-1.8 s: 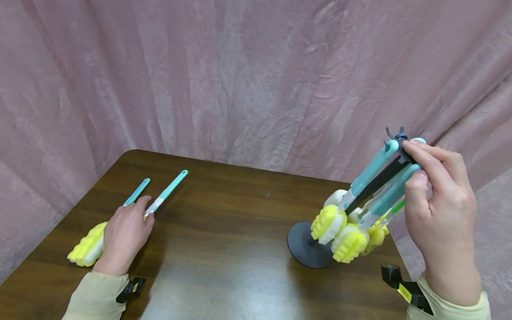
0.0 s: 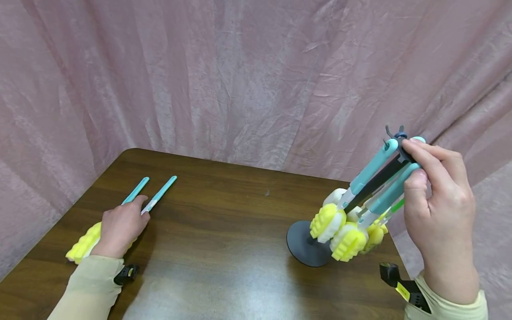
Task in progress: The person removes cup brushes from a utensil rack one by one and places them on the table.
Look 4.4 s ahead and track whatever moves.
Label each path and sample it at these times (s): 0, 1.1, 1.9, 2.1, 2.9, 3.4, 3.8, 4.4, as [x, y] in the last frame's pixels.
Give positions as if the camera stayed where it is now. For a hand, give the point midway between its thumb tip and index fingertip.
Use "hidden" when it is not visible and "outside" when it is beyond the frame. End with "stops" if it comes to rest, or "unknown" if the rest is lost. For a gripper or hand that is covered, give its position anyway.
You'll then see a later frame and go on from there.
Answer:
teal-handled yellow sponge cup brush: [145, 211] [138, 211] [134, 215] [134, 217] [137, 216] [134, 225] stops
left hand: [145, 206] [138, 207] [134, 211] [134, 212] [141, 205] [182, 198] [214, 200] [268, 207]

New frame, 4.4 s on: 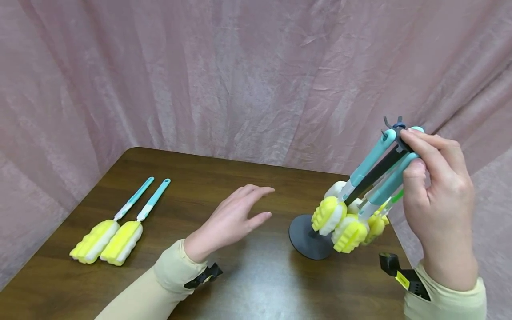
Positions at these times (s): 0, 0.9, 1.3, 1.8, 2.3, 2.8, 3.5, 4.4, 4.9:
teal-handled yellow sponge cup brush: [347, 188] [347, 188] [347, 188] [346, 188] [347, 188] [347, 188] [344, 186] [332, 180] [305, 177]
left hand: [270, 202] [328, 195] [337, 193] [343, 193] [346, 196] [347, 196] [342, 196] [331, 189] [307, 186]

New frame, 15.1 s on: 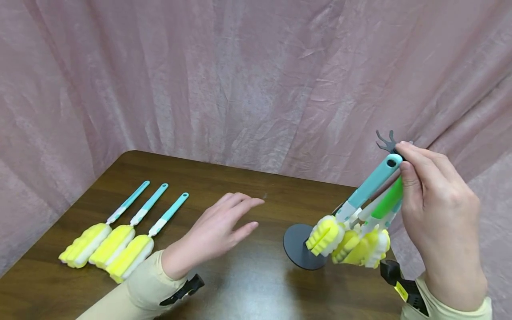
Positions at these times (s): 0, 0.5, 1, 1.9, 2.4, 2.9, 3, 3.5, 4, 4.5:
teal-handled yellow sponge cup brush: [347, 210] [347, 210] [349, 209] [352, 213] [351, 216] [351, 214] [350, 214] [344, 212] [338, 210] [332, 206]
left hand: [257, 212] [319, 208] [343, 216] [345, 223] [345, 224] [345, 220] [345, 220] [341, 219] [336, 214] [329, 213]

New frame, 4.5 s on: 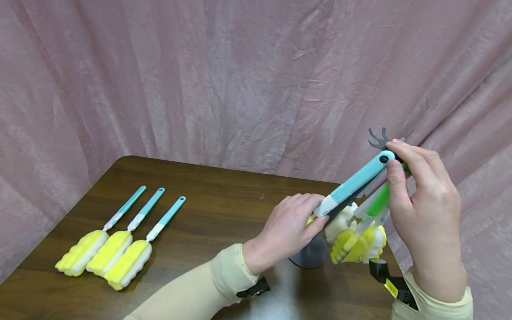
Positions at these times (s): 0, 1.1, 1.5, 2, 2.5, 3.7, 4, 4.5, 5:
teal-handled yellow sponge cup brush: [326, 205] [321, 206] [317, 201] [309, 199] [284, 201] [201, 209] [191, 214] [182, 221] [177, 231]
left hand: [323, 212] [317, 213] [313, 207] [307, 206] [286, 206] [205, 213] [195, 217] [184, 223] [179, 231]

